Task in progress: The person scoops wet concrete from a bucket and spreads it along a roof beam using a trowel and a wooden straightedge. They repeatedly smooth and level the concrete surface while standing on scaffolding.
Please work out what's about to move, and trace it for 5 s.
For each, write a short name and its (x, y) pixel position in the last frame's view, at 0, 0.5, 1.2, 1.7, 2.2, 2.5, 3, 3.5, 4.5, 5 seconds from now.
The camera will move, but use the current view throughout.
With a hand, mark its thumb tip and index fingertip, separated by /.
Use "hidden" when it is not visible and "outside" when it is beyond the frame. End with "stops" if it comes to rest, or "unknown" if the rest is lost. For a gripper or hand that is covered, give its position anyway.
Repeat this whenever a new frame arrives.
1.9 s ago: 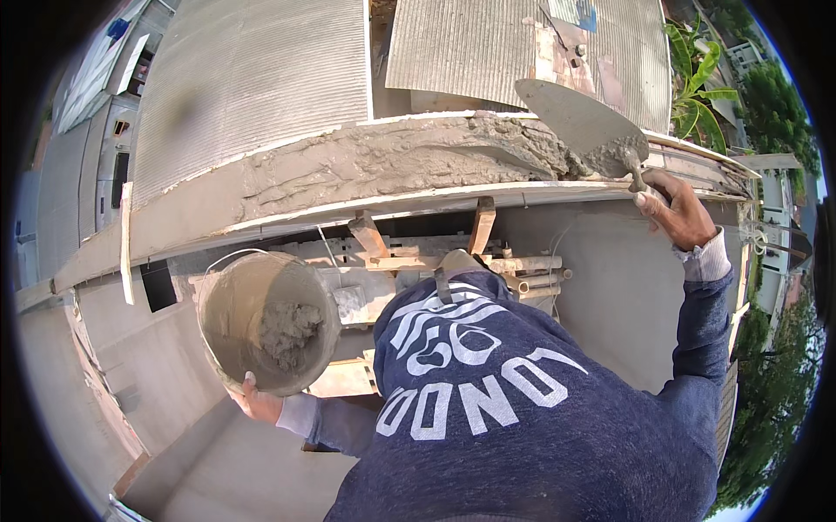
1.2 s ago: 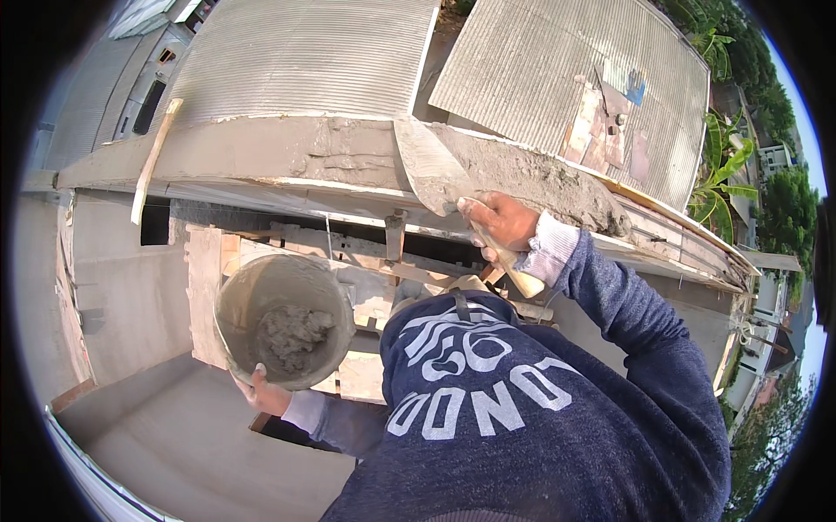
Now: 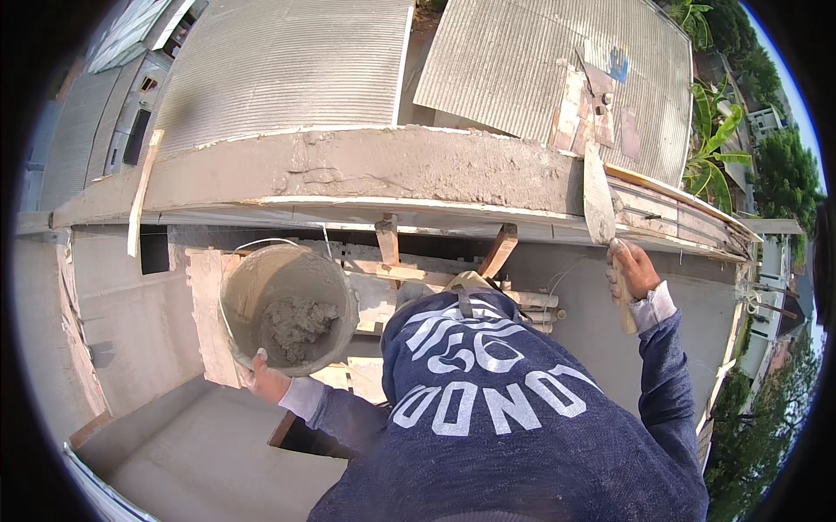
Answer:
mortar bucket with wire handle: (287, 311) (287, 337) (283, 329) (277, 320) (274, 318) (270, 318) (272, 317) (273, 337) (268, 290) (254, 284)
steel trowel with wooden handle: (601, 215) (378, 172) (354, 165) (497, 177) (302, 280) (287, 279) (290, 240) (341, 311) (578, 167) (684, 214)
left hand: (257, 351)/(232, 345) (275, 386)/(250, 377) (271, 378)/(247, 367) (267, 364)/(238, 356) (266, 373)/(226, 353) (268, 373)/(227, 356) (276, 366)/(235, 347) (284, 385)/(243, 358) (236, 343)/(208, 329) (224, 325)/(199, 327)
right hand: (617, 241)/(610, 260) (393, 191)/(407, 210) (378, 181)/(405, 182) (534, 226)/(539, 215) (349, 262)/(332, 255) (348, 261)/(329, 256) (354, 235)/(343, 224) (400, 307)/(372, 297) (599, 260)/(610, 222) (687, 269)/(698, 255)

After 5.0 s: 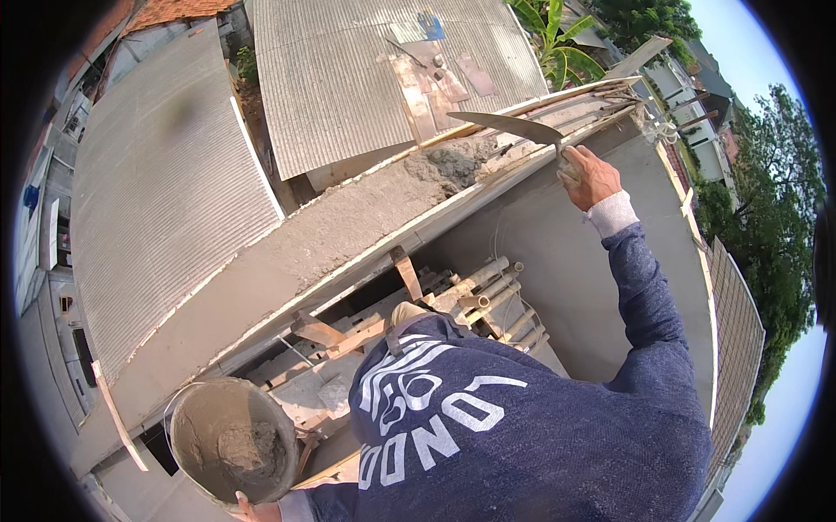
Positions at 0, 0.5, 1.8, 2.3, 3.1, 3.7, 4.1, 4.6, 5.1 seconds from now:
mortar bucket with wire handle: (232, 441) (236, 441) (242, 455) (243, 457) (240, 452) (240, 448) (233, 447) (256, 470) (241, 466)
steel trowel with wooden handle: (525, 129) (451, 223) (282, 341) (229, 425) (252, 442) (204, 423) (198, 418) (274, 422) (291, 470)
left hand: (234, 485)/(222, 496) (239, 489)/(224, 501) (258, 505)/(234, 510) (264, 511)/(230, 516) (260, 510)/(226, 512) (263, 504)/(231, 508) (257, 494)/(225, 499) outside/(235, 521) outside
right hand: (565, 175)/(566, 155) (488, 224)/(500, 246) (368, 333)/(324, 318) (272, 395)/(266, 391) (282, 398)/(264, 400) (242, 392)/(227, 393) (242, 394)/(224, 390) (313, 396)/(288, 385) (337, 455)/(330, 454)

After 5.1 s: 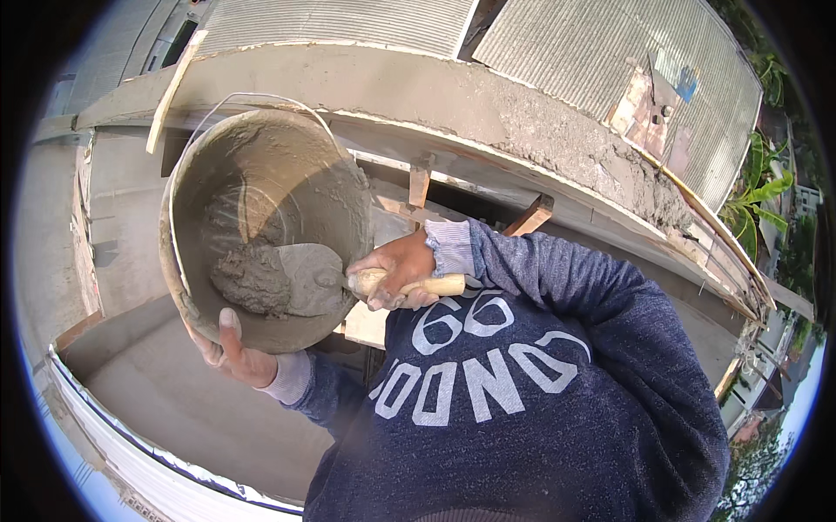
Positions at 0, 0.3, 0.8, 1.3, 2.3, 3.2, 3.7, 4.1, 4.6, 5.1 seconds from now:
mortar bucket with wire handle: (266, 230) (259, 236) (309, 234) (220, 228) (694, 318) (547, 314) (597, 266) hidden hidden hidden
steel trowel with wooden handle: (313, 278) (436, 195) (681, 222) (713, 252) (695, 454) (566, 378) (595, 347) (559, 356) (609, 337) (645, 237)
left hand: (229, 312)/(190, 289) (220, 290)/(201, 273) (271, 248)/(271, 251) (176, 269)/(170, 269) (759, 262)/(761, 256) (464, 213)/(472, 207) (450, 204)/(456, 197) (457, 200)/(462, 194) (453, 205)/(458, 197) (410, 171)/(395, 151)
right hand: (380, 309)/(366, 299) (506, 294)/(482, 261) (653, 285)/(673, 269) (652, 262)/(658, 266) (679, 443)/(691, 424) (567, 342)/(559, 350) (584, 322)/(585, 327) (552, 325)/(549, 330) (585, 315)/(592, 319) (636, 286)/(627, 284)

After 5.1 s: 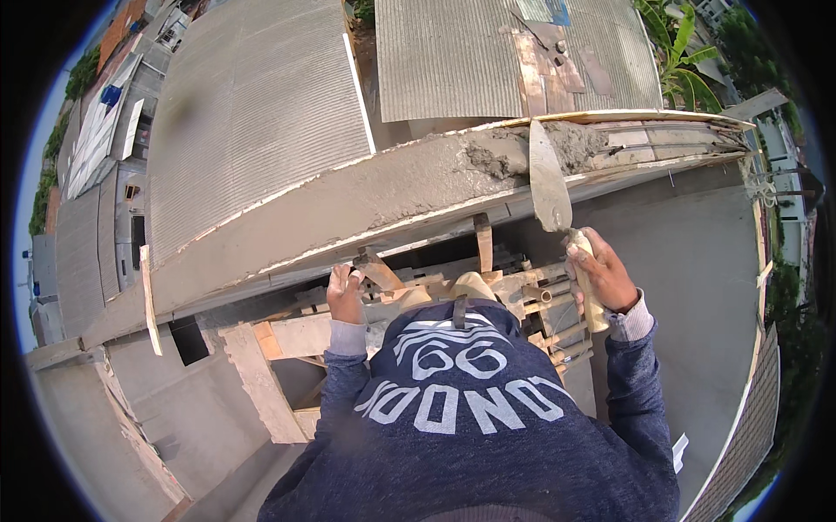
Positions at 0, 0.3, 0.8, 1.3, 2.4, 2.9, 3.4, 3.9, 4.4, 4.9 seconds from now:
steel trowel with wooden handle: (553, 198) (435, 214) (301, 235) (236, 293) (437, 280) (434, 276) (418, 283) (409, 275) (402, 273) (396, 283)
wooden straightedge: (149, 300) (149, 300) (149, 300) (149, 300) (139, 287) (140, 289) (146, 288) (172, 268) (191, 259) (225, 240)
left hand: (353, 275)/(336, 265) (342, 297)/(329, 291) (336, 324)/(326, 318) (275, 333)/(267, 334) (154, 323)/(148, 319) (151, 319)/(145, 314) (160, 318)/(156, 314) (187, 305)/(179, 294) (208, 300)/(200, 288) (243, 288)/(233, 275)
right hand: (573, 248)/(569, 250) (466, 257)/(469, 256) (320, 276)/(331, 265) (262, 319)/(267, 298) (478, 317)/(476, 291) (475, 315)/(474, 290) (458, 317)/(449, 290) (454, 306)/(447, 280) (447, 304)/(437, 278) (442, 310)/(434, 288)

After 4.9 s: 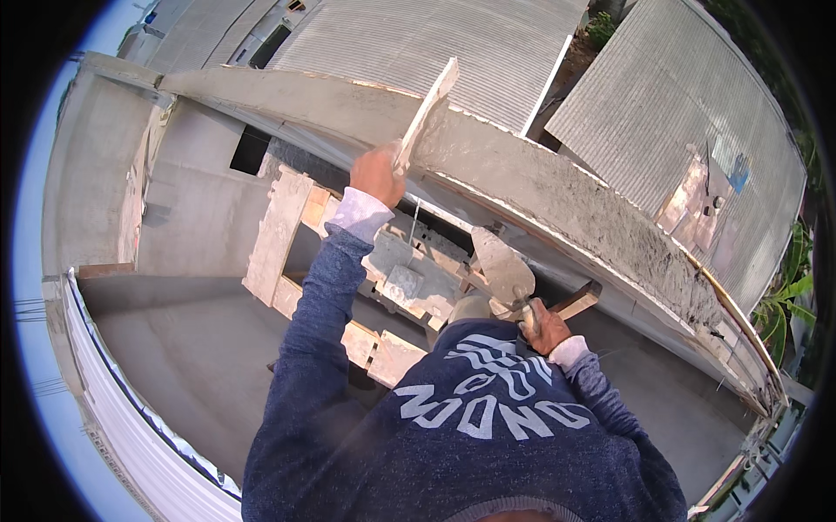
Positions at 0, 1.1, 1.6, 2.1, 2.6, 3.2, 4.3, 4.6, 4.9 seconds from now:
steel trowel with wooden handle: (508, 275) (522, 279) (523, 271) (521, 273) (520, 274) (527, 275) stops
wooden straightedge: (426, 116) (554, 154) (446, 125) (464, 128) (363, 100) (417, 111) (439, 102) (353, 86) (430, 108)
left hand: (399, 167)/(400, 148) (504, 219)/(499, 198) (413, 189)/(405, 174) (433, 180)/(429, 172) (351, 148)/(346, 143) (396, 160)/(393, 150) (394, 155)/(389, 145) (337, 132)/(329, 122) (399, 157)/(395, 147)
right hand: (523, 327)/(531, 305) (530, 330)/(540, 304) (536, 324)/(542, 302) (536, 326)/(542, 302) (537, 324)/(543, 299) (538, 327)/(547, 300) stops

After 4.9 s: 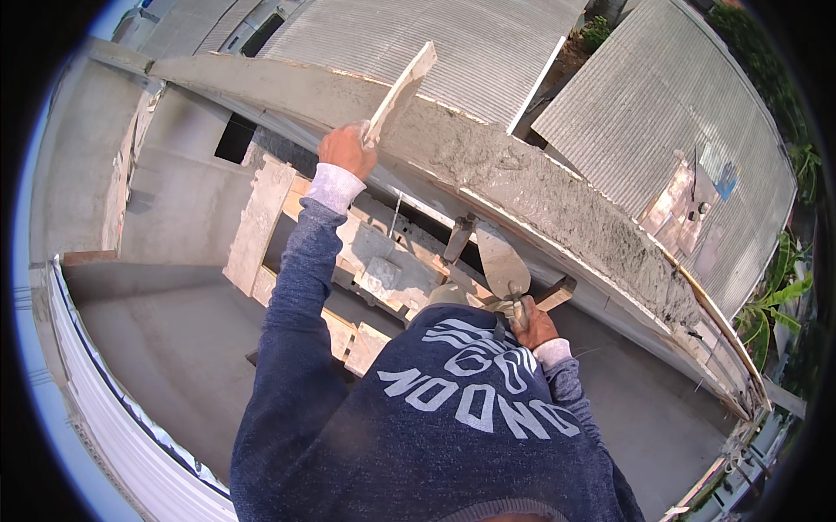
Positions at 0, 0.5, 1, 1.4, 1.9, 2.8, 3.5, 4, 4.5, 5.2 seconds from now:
steel trowel with wooden handle: (504, 270) (505, 269) (498, 270) (517, 289) (511, 306) (507, 268) (510, 277) (511, 286) (505, 272) (515, 287)
wooden straightedge: (397, 95) (400, 104) (514, 151) (601, 199) (599, 204) (431, 104) (279, 73) (255, 70) (299, 75) (555, 174)
left hand: (371, 145)/(368, 136) (371, 154)/(370, 143) (468, 203)/(471, 182) (546, 248)/(556, 225) (539, 250)/(542, 230) (400, 167)/(398, 150) (271, 115)/(267, 111) (254, 104)/(247, 100) (283, 116)/(277, 111) (511, 229)/(511, 214)

